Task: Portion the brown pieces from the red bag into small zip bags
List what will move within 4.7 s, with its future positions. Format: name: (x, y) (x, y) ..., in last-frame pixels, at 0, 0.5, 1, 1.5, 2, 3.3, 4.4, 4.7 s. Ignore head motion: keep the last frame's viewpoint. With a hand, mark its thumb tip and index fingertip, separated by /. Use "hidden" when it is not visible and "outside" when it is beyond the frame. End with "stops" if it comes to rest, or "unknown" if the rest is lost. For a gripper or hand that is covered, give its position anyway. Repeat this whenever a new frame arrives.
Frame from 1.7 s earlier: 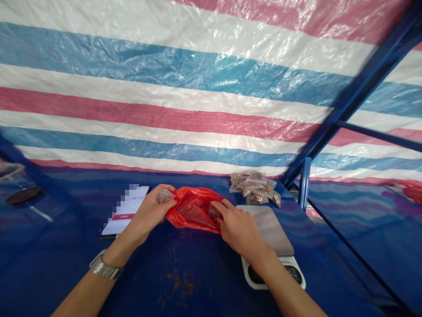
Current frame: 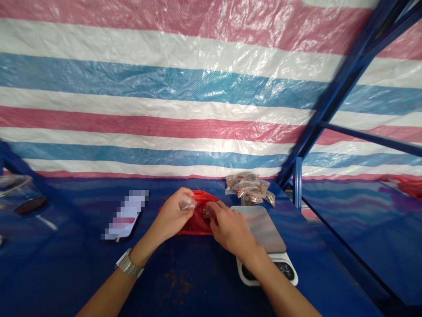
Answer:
red plastic bag of brown pieces: (196, 214) (194, 211) (183, 220) (179, 215) (186, 214) (186, 206) (192, 201) (189, 217)
small clear measuring cup: (207, 212) (212, 212) (215, 216) (210, 218) (209, 210) (209, 203) (207, 200) (206, 194)
small clear zip bag: (187, 203) (192, 220) (205, 201) (203, 211) (186, 195) (188, 195) (187, 195) (190, 195)
left hand: (195, 207)/(196, 197) (192, 227)/(196, 225) (210, 209)/(210, 201) (206, 221)/(207, 213) (195, 202)/(195, 197) (192, 204)/(194, 194) (193, 201)/(193, 192) (197, 199)/(197, 187)
right hand: (215, 217)/(207, 208) (221, 216)/(209, 208) (224, 216)/(215, 212) (224, 219)/(211, 214) (221, 216)/(211, 209) (220, 208)/(209, 201) (215, 206)/(206, 199) (211, 199)/(204, 193)

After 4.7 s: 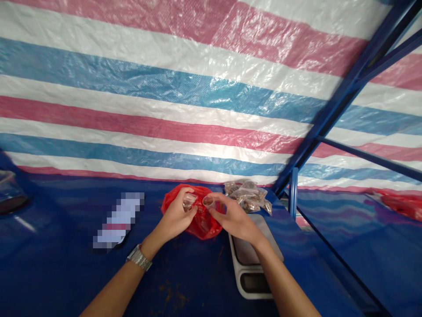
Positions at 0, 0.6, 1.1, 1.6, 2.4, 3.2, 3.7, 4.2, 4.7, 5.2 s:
red plastic bag of brown pieces: (194, 214) (194, 214) (194, 214) (194, 214) (194, 214) (193, 218) (189, 218) (179, 214) (172, 215) (172, 215)
small clear measuring cup: (210, 203) (209, 210) (208, 218) (211, 224) (211, 224) (211, 224) (211, 224) hidden hidden hidden
small clear zip bag: (189, 201) (197, 206) (184, 196) (196, 213) (209, 217) (246, 222) (246, 222) (246, 222) (261, 236) (264, 239)
left hand: (196, 205)/(196, 193) (207, 210)/(206, 198) (196, 198)/(192, 189) (200, 199)/(198, 200) (206, 202)/(206, 208) (176, 203)/(183, 186) (192, 216)/(200, 209) (195, 205)/(199, 206) (208, 217)/(212, 223) (214, 223)/(218, 227)
right hand: (211, 207)/(204, 199) (211, 205)/(196, 194) (208, 215)/(197, 199) (204, 201)/(205, 204) (211, 198)/(211, 203) (206, 228)/(202, 224) (214, 216)/(204, 205) (247, 204)/(241, 203) (254, 234)/(251, 227) (250, 226)/(247, 217)

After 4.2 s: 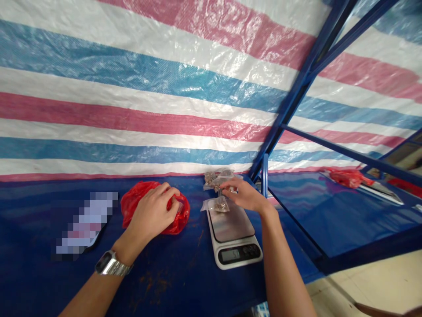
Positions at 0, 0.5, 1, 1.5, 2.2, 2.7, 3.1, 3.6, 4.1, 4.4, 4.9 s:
red plastic bag of brown pieces: (153, 207) (144, 208) stops
small clear zip bag: (217, 205) (232, 214) (233, 217) (217, 199) (169, 213) (158, 215) (161, 207) (161, 204) (163, 203) (167, 206) (161, 195)
left hand: (173, 197)/(178, 198) (187, 207)/(191, 212) (192, 211)/(197, 215) (197, 206)/(201, 204) (181, 204)/(183, 203) (172, 205)/(175, 210) (168, 205)/(160, 206) (173, 204)/(173, 212) (178, 209)/(173, 216) (178, 209)/(173, 217) (157, 192)/(156, 201)
right hand: (224, 191)/(218, 191) (230, 216)/(228, 210) (225, 209)/(224, 202) (212, 195)/(215, 199) (188, 197)/(184, 198) (180, 202)/(178, 205) (178, 205)/(180, 211) (173, 208)/(172, 213) (174, 204)/(174, 207) (177, 199)/(178, 207) (174, 209)/(180, 184)

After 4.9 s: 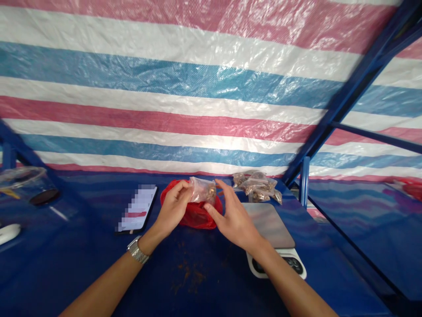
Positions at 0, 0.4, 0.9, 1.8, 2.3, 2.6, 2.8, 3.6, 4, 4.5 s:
red plastic bag of brown pieces: (193, 209) (205, 210) (207, 216) (206, 216) (207, 217) (207, 208) (205, 205) (204, 211) stops
small clear zip bag: (203, 191) (203, 199) (206, 193) (209, 197) (202, 204) (202, 204) (202, 204) (208, 196) (204, 198) (207, 197)
left hand: (194, 188)/(192, 196) (197, 196)/(194, 204) (198, 189)/(199, 198) (189, 193)/(190, 193) (184, 195)/(186, 191) (177, 192)/(182, 185) (179, 193)/(182, 181) (185, 201)/(200, 189) (207, 210)/(204, 194) (205, 205)/(207, 190)
right hand: (208, 205)/(214, 182) (228, 213)/(220, 203) (214, 199)/(216, 185) (219, 197)/(212, 181) (226, 210)/(224, 188) (236, 194)/(227, 187) (235, 197)/(226, 194) (215, 196)/(208, 189) (215, 191)/(206, 184) (212, 196)/(209, 184)

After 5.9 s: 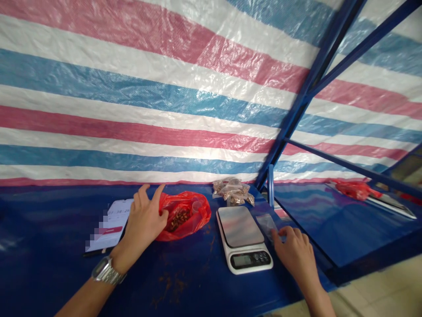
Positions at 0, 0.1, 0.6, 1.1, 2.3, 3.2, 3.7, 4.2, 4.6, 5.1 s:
red plastic bag of brown pieces: (183, 217) (183, 217) (183, 217) (181, 224) (184, 225) stops
small clear zip bag: (266, 225) (263, 222) (252, 220) (181, 186) (177, 197) stops
small zip bag with brown pieces: hidden hidden hidden hidden hidden (215, 186) (193, 189) (188, 209) stops
left hand: (162, 205)/(162, 186) (166, 204)/(168, 185) (169, 201)/(173, 191) (167, 215)/(175, 211) (185, 218)/(192, 217) (191, 228)/(200, 229) (189, 205)/(191, 203) (189, 204)/(188, 205) (188, 204)/(188, 204) (184, 210)/(185, 209)
right hand: (272, 231)/(277, 233) (269, 228)/(270, 224) (256, 224)/(249, 215) (187, 187)/(183, 186) unknown

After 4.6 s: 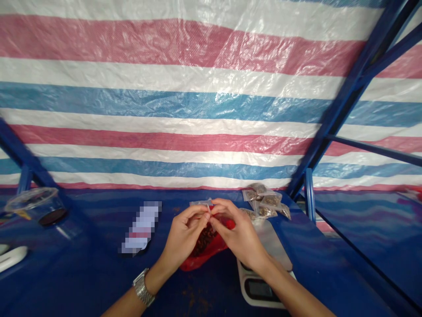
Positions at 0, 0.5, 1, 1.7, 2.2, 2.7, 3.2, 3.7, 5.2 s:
small clear measuring cup: (222, 222) (222, 222) (222, 222) (222, 222) (222, 220) (222, 219) (221, 218) (293, 241) (294, 242)
small zip bag with brown pieces: (210, 217) (212, 218) (203, 211) (197, 215) (206, 210) (209, 219) (207, 215) (212, 219) (222, 189)
small zip bag with brown pieces: (249, 214) (249, 214) (249, 214) (241, 203) (238, 203) (234, 203) stops
left hand: (210, 214)/(210, 213) (206, 219)/(207, 218) (198, 215)/(198, 218) (195, 208)/(194, 210) (197, 206)/(197, 207) (211, 230)/(212, 207) (207, 225)/(208, 202) (209, 230)/(213, 209) (196, 224)/(185, 200)
right hand: (211, 218)/(210, 203) (216, 213)/(216, 203) (277, 256)/(273, 236) (243, 197)/(243, 195) (213, 210)/(211, 204) (210, 219)/(207, 207) (224, 213)/(220, 215) (294, 234)/(290, 233) (234, 186)/(235, 187)

